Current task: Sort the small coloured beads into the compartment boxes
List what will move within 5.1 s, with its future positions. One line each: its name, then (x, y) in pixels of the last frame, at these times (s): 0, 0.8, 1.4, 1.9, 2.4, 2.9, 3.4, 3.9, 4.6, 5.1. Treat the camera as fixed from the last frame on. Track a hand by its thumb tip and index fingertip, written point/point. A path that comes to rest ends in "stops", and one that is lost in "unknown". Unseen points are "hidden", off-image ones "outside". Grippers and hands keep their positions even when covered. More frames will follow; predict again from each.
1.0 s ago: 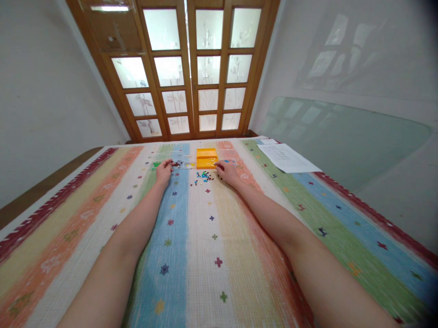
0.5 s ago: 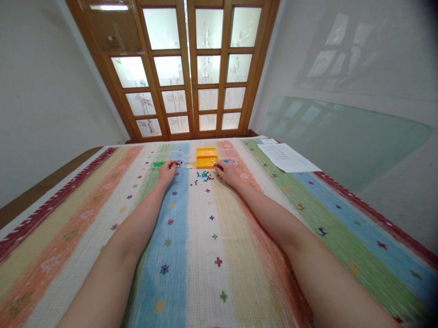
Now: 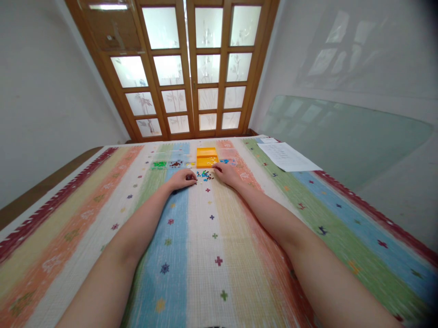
small blue bead: hidden hidden (207, 172) (229, 156) hidden hidden hidden hidden hidden hidden
small dark brown bead: hidden hidden hidden hidden hidden hidden hidden hidden (192, 184) (176, 164)
left hand: (195, 182)/(196, 181) (194, 178)/(196, 178) (198, 178)/(201, 178) (197, 180)/(199, 181) (194, 177)/(196, 177) (190, 174)/(191, 175) (191, 173)/(192, 175) (188, 174)/(190, 176) (191, 186)/(193, 185) (176, 166)/(177, 166)
right hand: (216, 169)/(212, 169) (209, 180)/(205, 180) (207, 175)/(205, 175) (230, 158)/(229, 155) (222, 164)/(217, 163) (202, 182)/(200, 186) (202, 183)/(201, 187) (215, 165)/(210, 166) (208, 171)/(204, 173) (207, 173)/(204, 176)

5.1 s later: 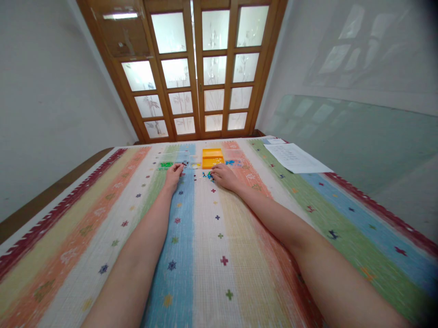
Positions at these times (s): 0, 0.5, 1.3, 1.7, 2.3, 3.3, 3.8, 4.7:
small green bead: hidden hidden hidden (207, 173) (204, 166) (175, 161) hidden hidden
left hand: (183, 167)/(184, 167) (180, 165)/(180, 160) (202, 175)/(205, 174) (209, 173)/(207, 174) (203, 169)/(204, 170) (176, 165)/(177, 163) (193, 174)/(196, 172) (195, 177)/(196, 178)
right hand: (213, 174)/(210, 177) (213, 175)/(210, 178) (213, 176)/(210, 178) (216, 171)/(214, 173) (216, 172)/(214, 174) (213, 175)/(210, 177) (205, 185)/(201, 180) (235, 159)/(233, 158)

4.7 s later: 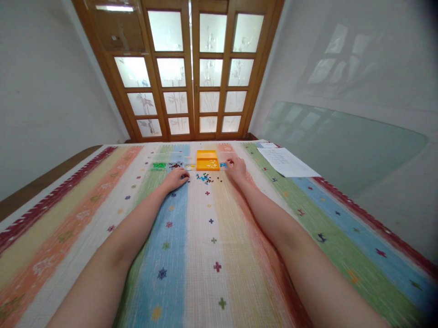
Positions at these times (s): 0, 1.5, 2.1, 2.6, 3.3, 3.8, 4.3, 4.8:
small dark brown bead: hidden (189, 182) (189, 182) (189, 181) (176, 164) hidden hidden hidden
small dark brown bead: hidden hidden hidden hidden hidden hidden (210, 176) (197, 169)
left hand: (188, 179)/(190, 179) (170, 165)/(166, 158) (185, 174)/(187, 171) (189, 182)/(190, 183) (176, 167)/(178, 166) (174, 167)/(171, 158) (176, 169)/(177, 162) (171, 170)/(174, 170)
right hand: (229, 161)/(227, 160) (219, 168)/(217, 167) (219, 168)/(217, 168) (215, 170)/(214, 171) (210, 177)/(208, 179) (210, 177)/(209, 178) (210, 177)/(210, 179) (199, 172)/(197, 173)

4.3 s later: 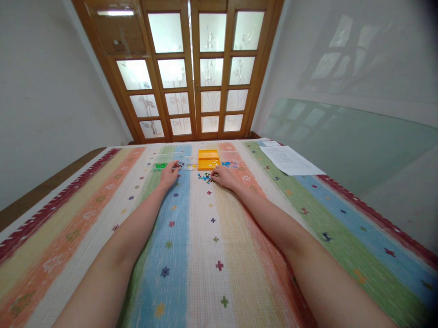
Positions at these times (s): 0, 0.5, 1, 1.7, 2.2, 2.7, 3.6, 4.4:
small dark brown bead: (211, 176) (199, 168) (183, 159) hidden hidden hidden hidden hidden
small green bead: hidden hidden hidden hidden hidden (207, 168) (168, 161) hidden
left hand: (178, 169)/(179, 162) (173, 171)/(176, 170) (178, 173)/(181, 175) (201, 182)/(203, 184) (200, 165)/(201, 165) (206, 171)/(207, 171) (168, 164)/(169, 163) (198, 175)/(198, 175)
right hand: (212, 177)/(211, 178) (200, 171)/(199, 173) (184, 160)/(183, 160) (218, 174)/(215, 174) (218, 177)/(215, 177) (218, 178)/(214, 178) stops

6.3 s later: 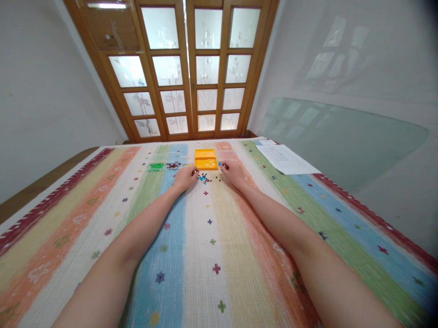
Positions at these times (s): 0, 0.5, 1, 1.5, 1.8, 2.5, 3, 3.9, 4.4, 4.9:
small blue bead: (221, 165) (231, 163) hidden hidden hidden hidden hidden hidden hidden hidden
small green bead: hidden hidden (197, 175) (194, 172) (171, 161) (151, 163) hidden hidden hidden hidden
small yellow bead: hidden hidden hidden hidden hidden hidden (200, 175) (191, 160) hidden hidden
left hand: (197, 173)/(199, 174) (194, 178)/(197, 177) (195, 178)/(199, 178) (194, 175)/(195, 175) (174, 164)/(174, 163) (153, 165)/(153, 164) (158, 165)/(159, 164) (175, 166)/(177, 166) (195, 178)/(197, 177) (197, 179)/(199, 179)
right hand: (222, 167)/(221, 168) (232, 163)/(231, 164) (223, 167)/(222, 168) (218, 173)/(216, 174) (220, 175)/(218, 177) (218, 177)/(217, 178) (201, 176)/(200, 177) (191, 161)/(192, 161) (207, 174)/(204, 174) (208, 175)/(205, 174)

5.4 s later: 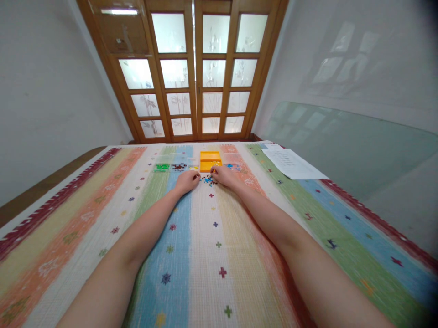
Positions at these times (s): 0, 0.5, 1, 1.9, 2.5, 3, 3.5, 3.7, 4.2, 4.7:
small white bead: hidden hidden (205, 178) (213, 169) hidden hidden hidden hidden hidden hidden
small green bead: hidden hidden hidden (203, 180) (161, 165) hidden hidden hidden hidden hidden
small blue bead: hidden hidden hidden hidden hidden hidden hidden (210, 176) (212, 171) (235, 161)
left hand: (200, 178)/(201, 179) (200, 177)/(201, 179) (200, 179)/(201, 180) (202, 182)/(204, 183) (163, 165)/(164, 164) (166, 167)/(167, 162) (199, 178)/(202, 178) (201, 180)/(204, 179) (199, 180)/(203, 180) (204, 181)/(208, 180)
right hand: (213, 175)/(211, 175) (215, 177)/(213, 177) (207, 180)/(205, 180) (214, 174)/(212, 174) (215, 177)/(212, 178) (214, 177)/(213, 178) (213, 176)/(212, 176) (213, 178)/(210, 178) (214, 174)/(212, 173) (237, 163)/(236, 162)

